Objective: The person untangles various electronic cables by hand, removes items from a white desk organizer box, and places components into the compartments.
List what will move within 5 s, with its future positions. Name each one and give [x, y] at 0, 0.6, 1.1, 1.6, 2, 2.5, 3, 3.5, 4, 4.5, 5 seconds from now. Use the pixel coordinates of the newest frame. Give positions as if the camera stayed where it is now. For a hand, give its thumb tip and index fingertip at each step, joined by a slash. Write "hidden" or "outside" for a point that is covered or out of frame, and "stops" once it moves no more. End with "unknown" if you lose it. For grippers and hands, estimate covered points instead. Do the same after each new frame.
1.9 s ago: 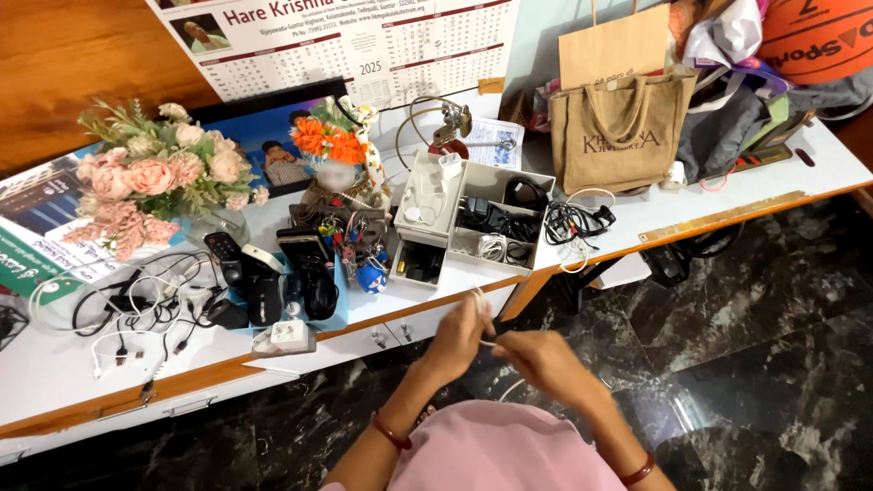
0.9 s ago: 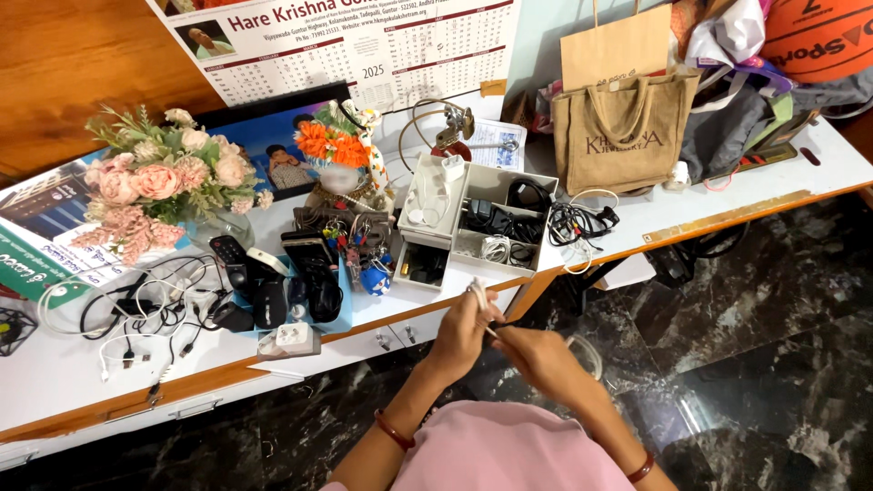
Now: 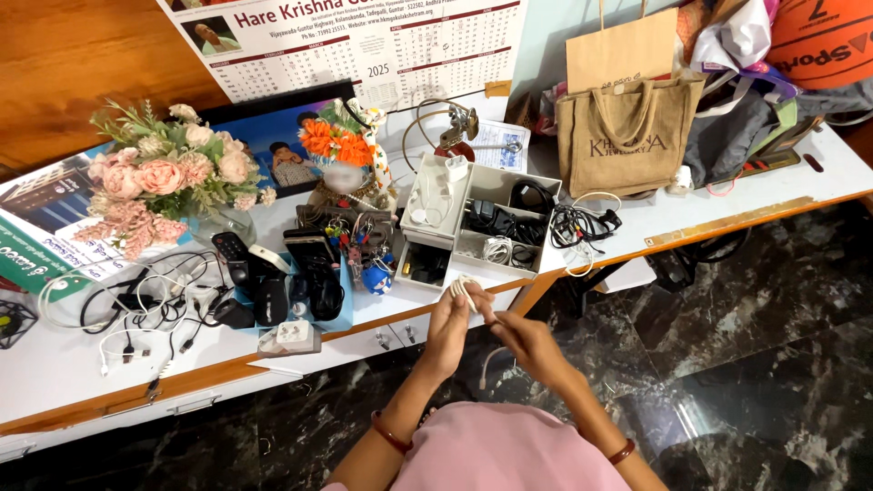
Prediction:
thick off-white cable: [465, 291] [504, 336] [462, 298] [489, 338] [483, 312] [501, 279] [500, 245] [499, 243] [501, 251] [499, 249] [501, 243]
left hand: [460, 296]/[482, 295] [510, 350]/[497, 352] [439, 297]/[465, 299] [501, 361]/[494, 345] [484, 317]/[492, 331] [503, 283]/[503, 274] [496, 254]/[489, 241] [491, 253]/[490, 246] [487, 259]/[486, 241] [488, 264]/[482, 244] [492, 256]/[488, 237]
right hand: [497, 330]/[493, 320] [520, 335]/[523, 328] [495, 331]/[491, 319] [504, 349]/[506, 340] [496, 312]/[483, 289] [512, 282]/[509, 264] [512, 247]/[509, 228] [512, 252]/[510, 231] [513, 247]/[513, 244] stops

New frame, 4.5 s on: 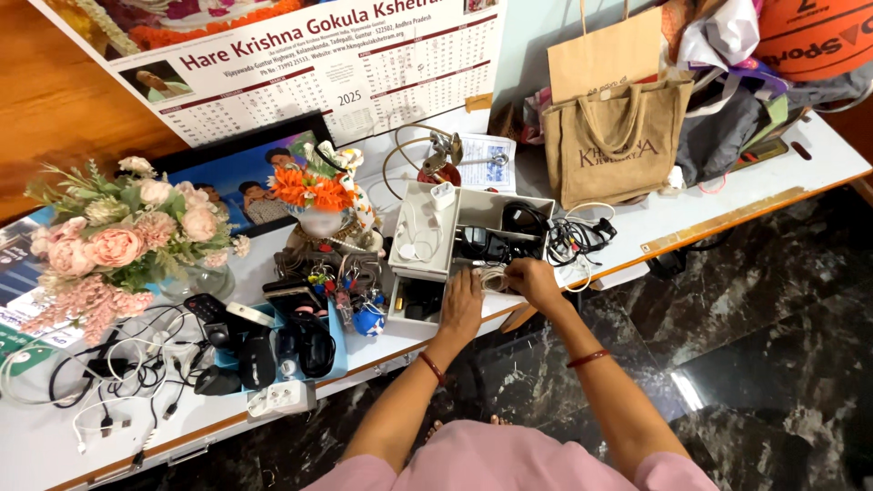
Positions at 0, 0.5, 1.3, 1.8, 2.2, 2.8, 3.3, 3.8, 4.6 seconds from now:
left hand: [481, 292]/[473, 272] [485, 286]/[480, 267] [476, 274]/[482, 273] [477, 282]/[478, 283] [475, 283]/[479, 273] [480, 276]/[486, 269] [494, 282]/[495, 281] [491, 279]/[491, 279] [498, 276]/[490, 273]
right hand: [506, 279]/[508, 272] [507, 277]/[507, 271] [500, 271]/[502, 269] [502, 281]/[496, 271] [528, 275]/[523, 265] [503, 276]/[503, 271] [508, 290]/[507, 283] [512, 294]/[511, 285] [516, 287]/[510, 274]

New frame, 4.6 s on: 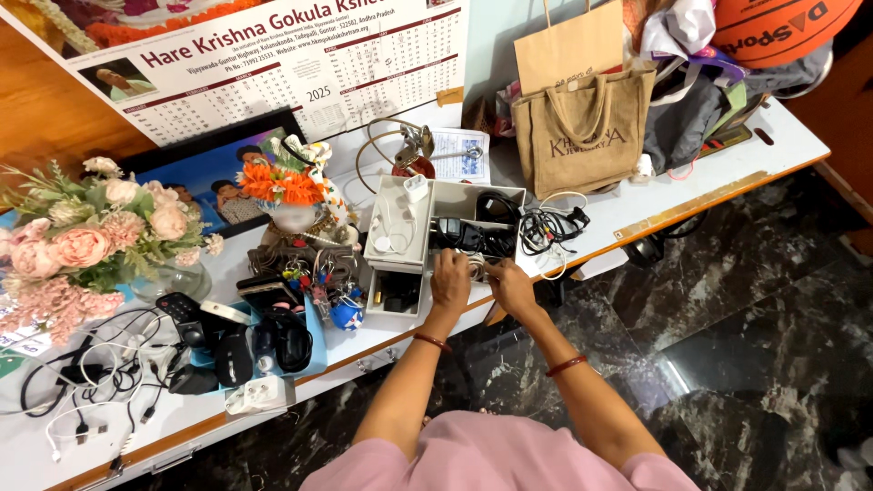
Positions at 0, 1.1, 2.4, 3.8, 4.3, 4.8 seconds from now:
white charging cable with round puck: [394, 229] [394, 229] [395, 194] [299, 218] [355, 214] [410, 271]
left hand: [473, 267]/[465, 264] [392, 292]/[391, 284] [348, 216]/[339, 188] [205, 216]/[246, 218] [271, 234]/[299, 225] [379, 276]/[388, 261]
right hand: [491, 277]/[484, 265] [397, 262]/[394, 250] [394, 181]/[389, 179] [392, 239]/[380, 226] [356, 249]/[336, 239] [402, 321]/[399, 306]

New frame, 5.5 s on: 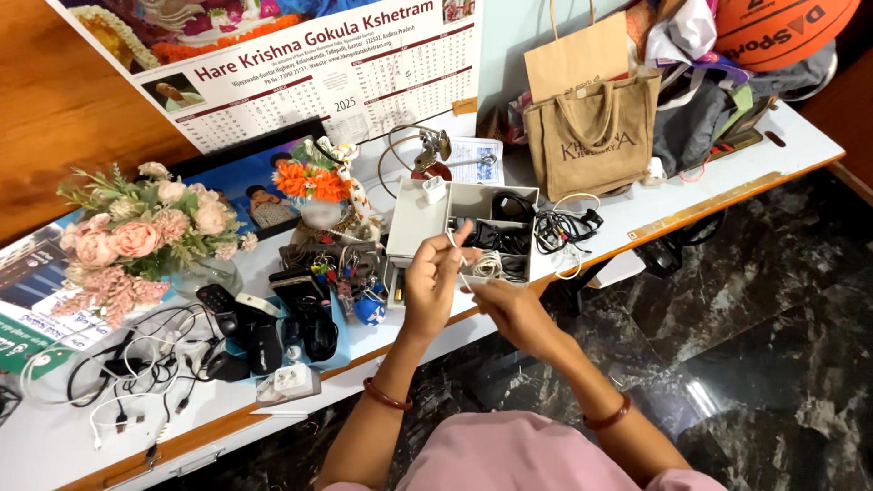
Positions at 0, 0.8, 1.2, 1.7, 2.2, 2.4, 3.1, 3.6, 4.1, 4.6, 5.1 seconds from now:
white charging cable with round puck: [457, 255] [499, 264] [482, 262] [483, 264] [472, 267] [473, 267] [486, 264] [487, 269] [480, 285] [479, 269] [487, 264]
left hand: [456, 253]/[464, 242] [491, 269]/[509, 270] [465, 254]/[478, 257] [469, 257]/[479, 261] [461, 256]/[471, 259] [462, 258]/[471, 257] [471, 257]/[478, 249] [475, 260]/[485, 259] [469, 280]/[475, 279] [468, 269]/[473, 270] [481, 265]/[483, 265]
right hand: [486, 302]/[475, 289] [516, 257]/[510, 255] [499, 273]/[497, 261] [498, 267]/[493, 258] [492, 270]/[482, 271] [490, 278]/[481, 274] [502, 280]/[502, 268] [510, 267]/[507, 258] [487, 290]/[488, 276] [488, 266]/[484, 253] [504, 262]/[498, 252]

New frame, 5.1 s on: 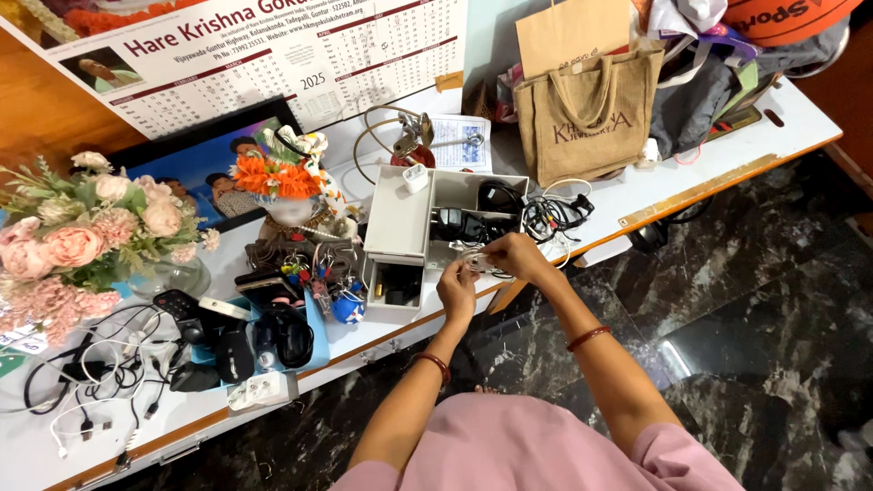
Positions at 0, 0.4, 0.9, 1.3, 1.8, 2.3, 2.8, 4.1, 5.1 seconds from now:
short thin white cable: hidden hidden hidden hidden hidden hidden hidden [362, 292] [452, 279]
left hand: [468, 264]/[470, 263] [462, 267]/[459, 268] [461, 265]/[454, 270] [461, 265]/[454, 269] [459, 267]/[454, 265] [460, 268]/[463, 261] [451, 283]/[452, 284] [384, 334]/[372, 319] [444, 295]/[460, 285]
right hand: [491, 261]/[485, 251] [485, 265]/[476, 258] [482, 262]/[479, 258] [482, 266]/[480, 262] [483, 262]/[482, 262] [483, 268]/[485, 265] [492, 264]/[492, 260] [363, 277]/[357, 272] [463, 262]/[460, 254]

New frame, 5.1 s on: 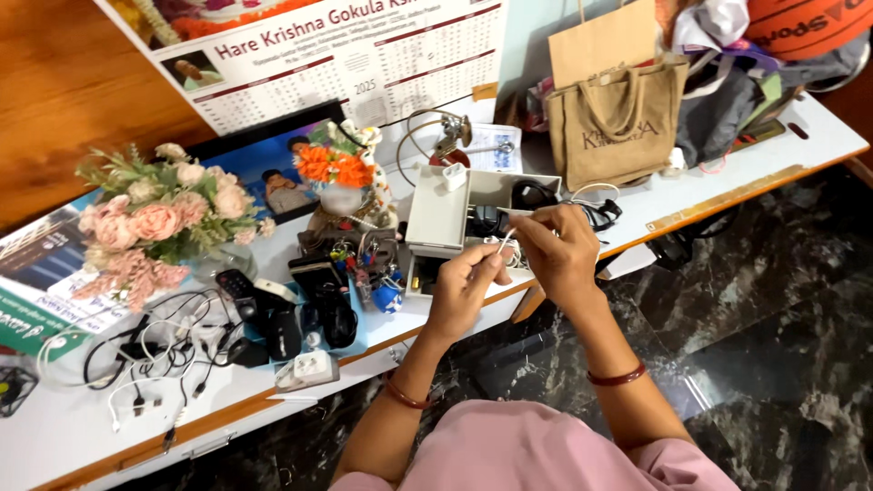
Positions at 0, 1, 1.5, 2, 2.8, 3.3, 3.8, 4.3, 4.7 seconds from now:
short thin white cable: [506, 243] [545, 261] [523, 260] [524, 294] [510, 248] stops
left hand: [498, 258]/[510, 253] [541, 274]/[547, 281] [515, 263]/[522, 252] [532, 305]/[537, 299] [507, 257]/[504, 235] [512, 251]/[511, 236] [507, 252]/[508, 241] [505, 255]/[506, 252] [505, 254]/[508, 250]
right hand: [517, 226]/[517, 215] [557, 253]/[551, 243] [529, 282]/[532, 270] [533, 289]/[526, 275] [524, 256]/[516, 234] [524, 252]/[518, 239] [522, 257]/[518, 247] [517, 259]/[524, 254] [521, 261]/[523, 257]

